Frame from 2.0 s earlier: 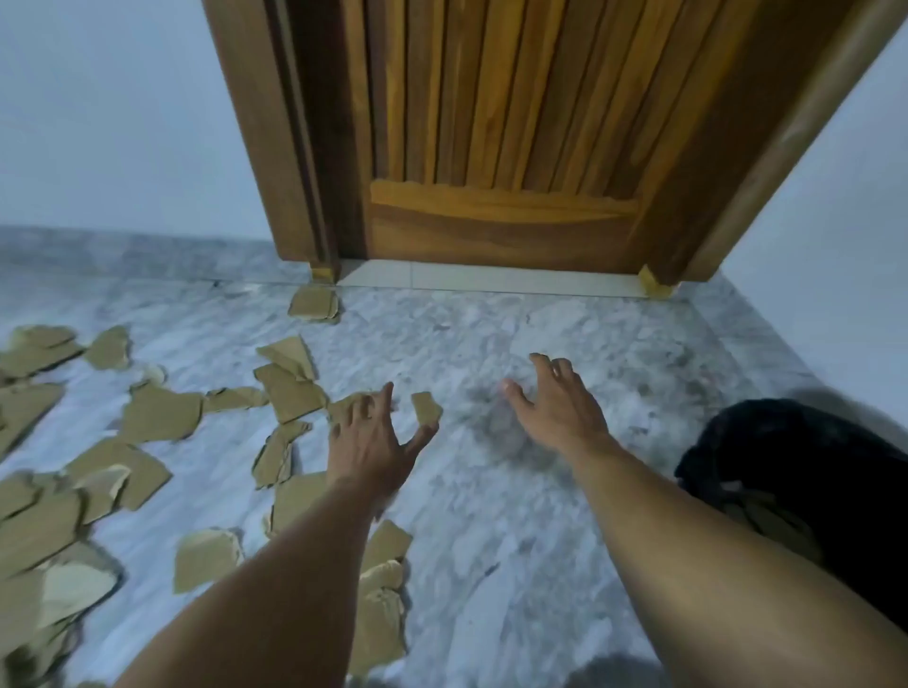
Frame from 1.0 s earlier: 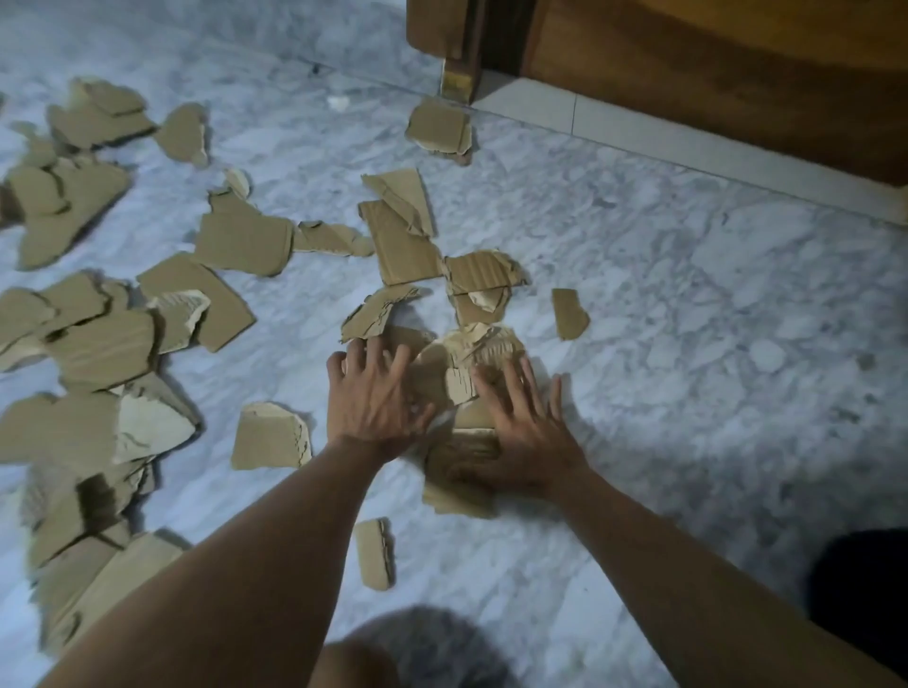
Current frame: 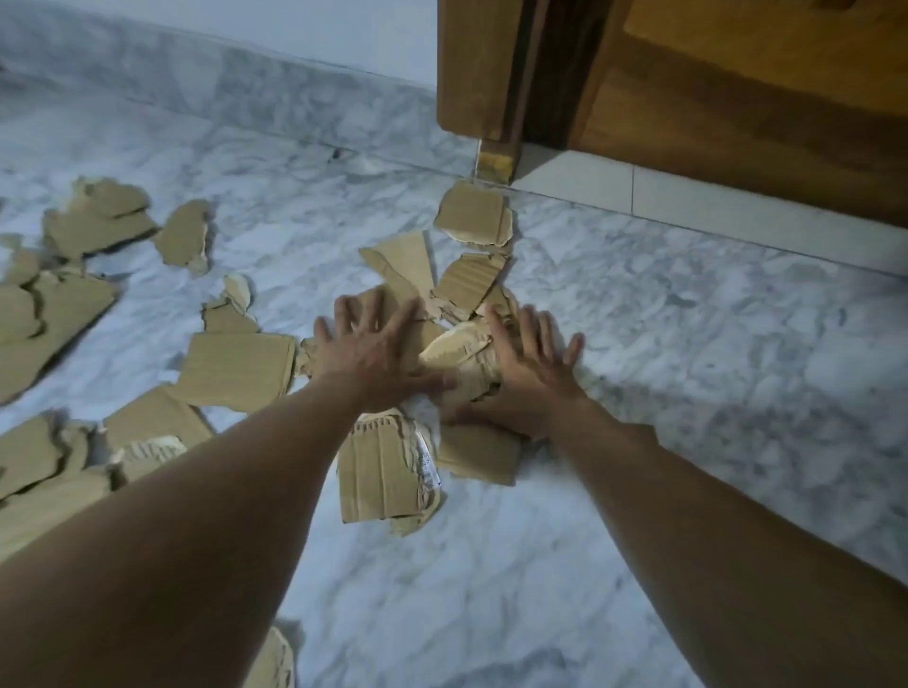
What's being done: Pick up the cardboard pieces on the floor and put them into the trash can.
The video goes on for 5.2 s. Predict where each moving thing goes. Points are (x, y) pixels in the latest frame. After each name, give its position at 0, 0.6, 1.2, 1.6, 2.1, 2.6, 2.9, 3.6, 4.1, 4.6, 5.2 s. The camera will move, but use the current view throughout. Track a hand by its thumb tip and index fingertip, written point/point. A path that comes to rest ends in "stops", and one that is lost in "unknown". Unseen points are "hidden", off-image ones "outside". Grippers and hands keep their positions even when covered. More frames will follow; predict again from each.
bunch of torn cardboard pieces: (443, 380) (433, 412) (429, 406) (393, 477) (408, 493) (427, 454) (435, 487) outside hidden outside outside
left hand: (453, 377)/(414, 296) (423, 409)/(398, 323) (404, 409)/(299, 324) (387, 514)/(313, 426) (402, 512)/(318, 484) (422, 415)/(351, 415) (428, 446)/(370, 424) unknown
right hand: (445, 407)/(495, 301) (424, 429)/(471, 377) (439, 374)/(470, 318) (412, 433)/(434, 347) (431, 448)/(444, 382) (462, 410)/(512, 375) (468, 434)/(520, 387) unknown

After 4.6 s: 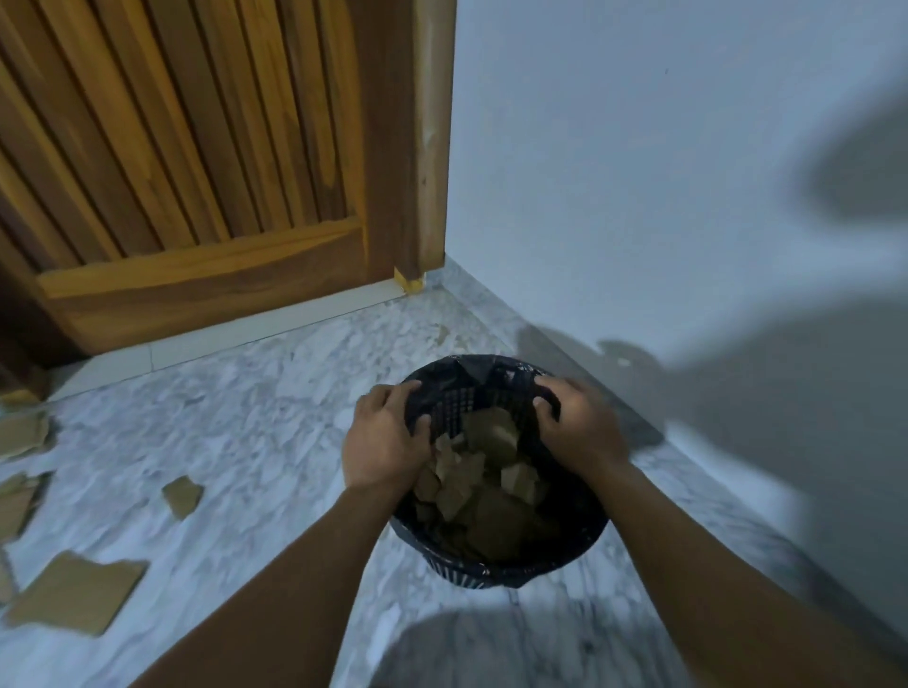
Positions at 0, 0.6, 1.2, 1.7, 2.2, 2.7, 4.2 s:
black mesh trash can with liner: (497, 475) (418, 459) (279, 442) (208, 528) stops
handful of brown cardboard pieces: (77, 593) (77, 593) (77, 593) (77, 593) (77, 593) (2, 600) (2, 669)
small stack of cardboard scraps: (21, 433) (21, 433) (21, 433) (21, 433) (21, 433) (21, 433) (141, 537)
left hand: (428, 417)/(414, 384) (305, 457)/(294, 418) (155, 441)/(132, 431) (17, 602)/(8, 589) (43, 582)/outside outside outside
right hand: (540, 396)/(538, 380) (513, 440)/(508, 414) (349, 389)/(382, 356) (58, 470)/(66, 422) (97, 528)/(142, 477) outside (79, 581)/(90, 551)

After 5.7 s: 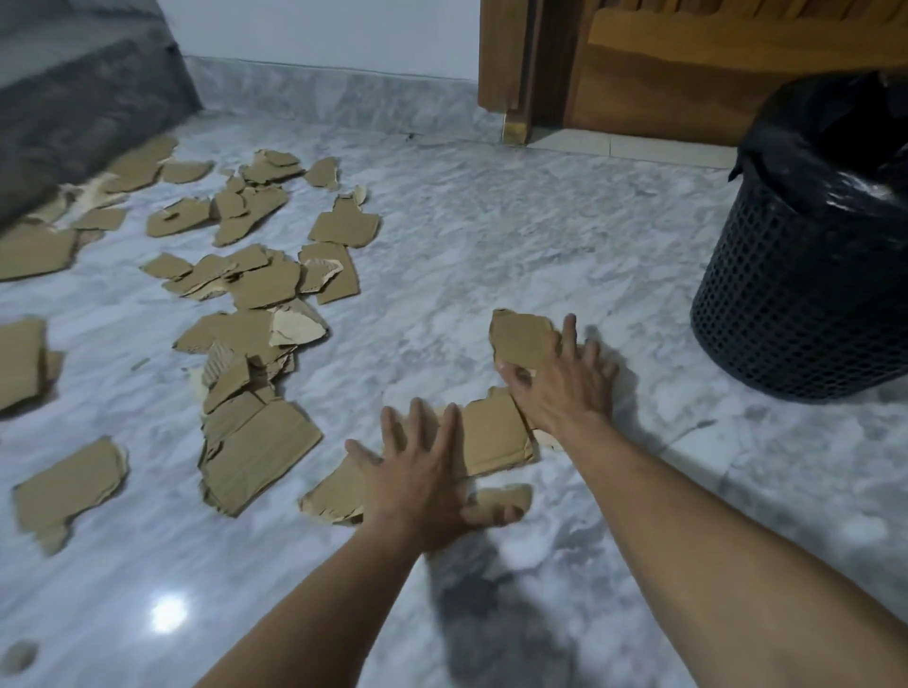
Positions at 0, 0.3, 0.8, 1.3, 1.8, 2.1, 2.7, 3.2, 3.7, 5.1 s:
black mesh trash can with liner: (816, 241) (816, 241) (816, 241) (816, 241) (816, 241) (816, 241) (816, 241) (816, 241) (871, 260) (553, 213)
handful of brown cardboard pieces: (440, 454) (426, 453) (435, 453) (441, 470) (429, 467) (422, 462) (564, 254) outside (856, 221) hidden
small stack of cardboard scraps: (532, 362) (522, 366) (534, 374) (525, 375) (515, 361) (527, 369) (744, 169) outside (544, 186) (544, 186)
left hand: (521, 509)/(451, 404) (475, 460)/(426, 408) (463, 446)/(430, 373) (479, 452)/(429, 407) (446, 455)/(417, 418) (442, 432)/(406, 399) (608, 173)/(535, 130) outside (813, 120)/(769, 88) (377, 142)/(380, 160)
right hand: (506, 357)/(557, 328) (487, 369)/(527, 338) (509, 368)/(581, 334) (499, 372)/(570, 333) (497, 375)/(548, 356) (531, 373)/(544, 361) (841, 128)/outside outside outside (718, 164)/(743, 174)

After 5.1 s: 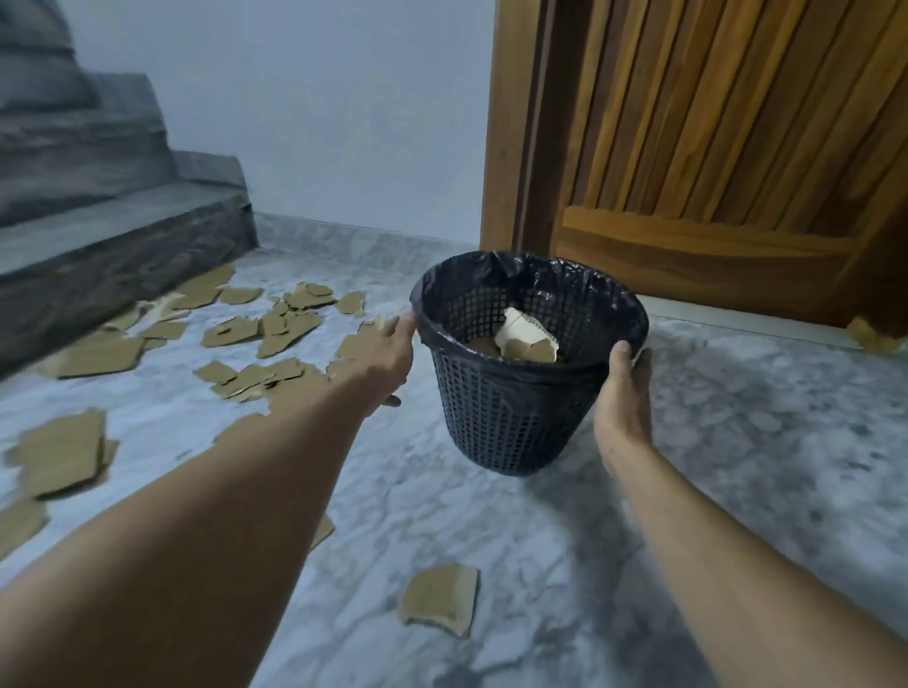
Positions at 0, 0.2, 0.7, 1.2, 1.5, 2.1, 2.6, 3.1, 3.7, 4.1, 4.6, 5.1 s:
stack of torn cardboard pieces: (266, 481) (266, 481) (266, 481) (266, 481) (221, 497) (200, 505) (239, 504) (241, 510) (264, 515) (251, 515) (252, 431) (391, 198)
left hand: (408, 311)/(406, 317) (356, 400)/(356, 420) (266, 521)/(234, 471) (154, 505)/(127, 482) (198, 494)/(150, 478) (192, 498)/(119, 513) (214, 478)/(155, 460) (197, 469)/(176, 479) (205, 483)/(193, 494) (196, 481)/(184, 489) (204, 391)/(201, 393) (364, 154)/(338, 161)
right hand: (627, 341)/(651, 344) (545, 434)/(583, 425) (315, 523)/(358, 473) (230, 444)/(290, 406) (228, 451)/(260, 425) (230, 460)/(244, 423) (234, 447)/(292, 410) (226, 435)/(257, 443) (276, 479)/(324, 466) (241, 471)/(279, 463) (250, 395)/(296, 368) (405, 154)/(441, 126)

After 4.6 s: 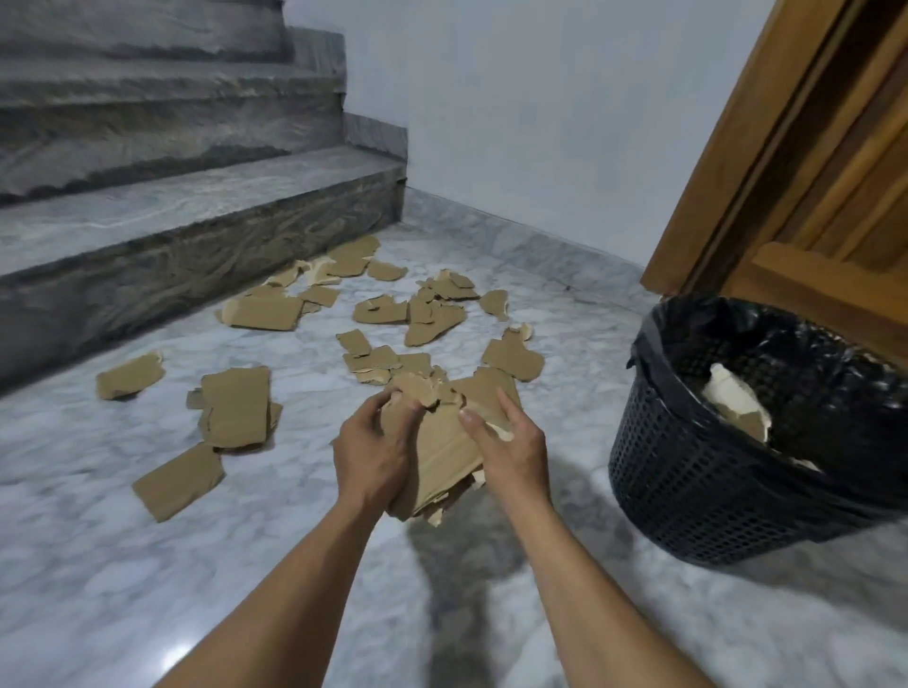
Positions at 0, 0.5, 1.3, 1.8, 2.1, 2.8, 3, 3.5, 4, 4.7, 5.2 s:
stack of torn cardboard pieces: (443, 443) (733, 241) (805, 430) hidden hidden hidden hidden hidden hidden hidden hidden
long cardboard pieces bunch: (236, 407) (236, 407) (236, 407) (236, 407) (236, 407) (277, 374) (275, 372) (273, 359) (279, 351) (445, 242) (769, 246)
bunch of brown and pale cardboard scraps: (422, 389) (422, 389) (422, 389) (422, 389) (422, 389) (364, 378) (357, 390) (333, 404) (353, 420) (546, 357) (860, 340)
left hand: (417, 395)/(403, 391) (726, 179)/(652, 175) (644, 278)/(621, 283) (337, 408)/(291, 366) (255, 420)/(196, 398) (271, 374)/(256, 369) (273, 370)/(245, 366) (290, 362)/(259, 370) (277, 349)/(242, 315) (461, 242)/(432, 179) (791, 239)/(738, 189)
right hand: (460, 410)/(495, 384) (781, 187)/(809, 152) (742, 279)/(748, 262) (420, 399)/(454, 357) (397, 392)/(448, 358) (333, 353)/(370, 322) (332, 355)/(381, 331) (318, 359)/(346, 346) (349, 359)/(365, 345) (569, 264)/(578, 280) outside

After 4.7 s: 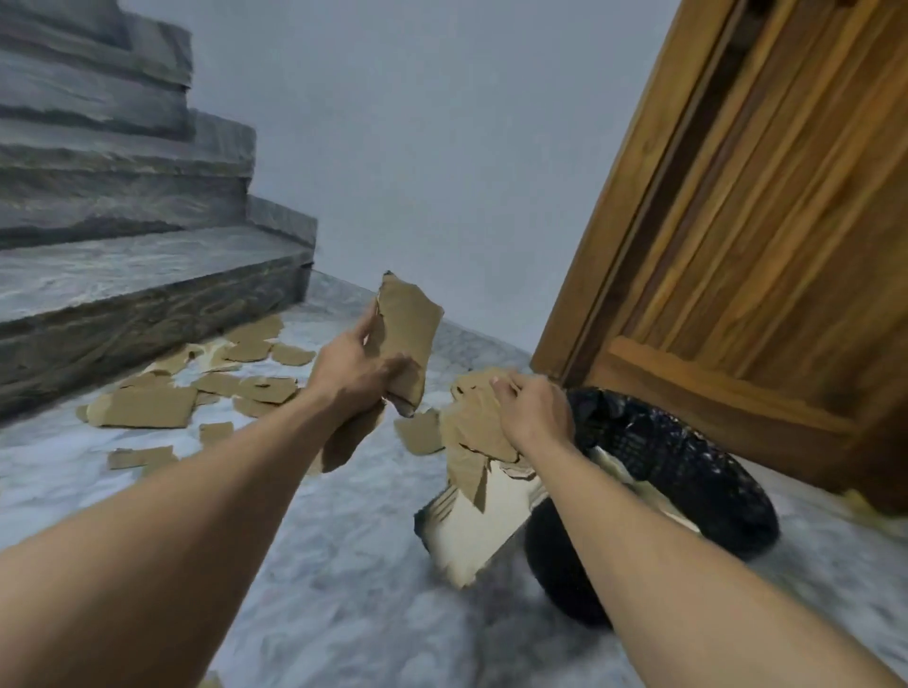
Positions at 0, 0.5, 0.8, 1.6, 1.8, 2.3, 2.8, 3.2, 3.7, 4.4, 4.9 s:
long cardboard pieces bunch: (394, 355) (640, 365) (644, 492) hidden hidden hidden hidden hidden hidden hidden hidden
bunch of brown and pale cardboard scraps: (482, 454) (696, 430) (707, 498) hidden hidden hidden hidden hidden hidden hidden hidden
pile of flat cardboard pieces: (142, 406) (142, 406) (142, 406) (142, 406) (142, 406) (142, 406) (142, 406) (142, 406) (145, 405) (162, 396) (180, 399)
pile of small cardboard scraps: (284, 399) (284, 399) (284, 399) (284, 399) (284, 399) (284, 399) (284, 399) (276, 411) (283, 410) (306, 415) (314, 420)
left hand: (411, 357)/(381, 299) (650, 361)/(612, 320) (672, 401)/(667, 415) (260, 538)/(256, 538) (134, 648)/(138, 638) (35, 648)/(17, 627) (37, 543)/outside (164, 447)/(101, 414) (165, 432)/(151, 402) (207, 410)/(189, 367) (223, 395)/(184, 379)
right hand: (497, 372)/(502, 383) (738, 371)/(726, 382) (751, 395)/(733, 407) (376, 534)/(391, 508) outside/(259, 637) outside/(178, 614) (177, 561)/(242, 536) (176, 467)/(221, 427) (207, 420)/(233, 397) (237, 400)/(276, 388) (246, 397)/(297, 381)

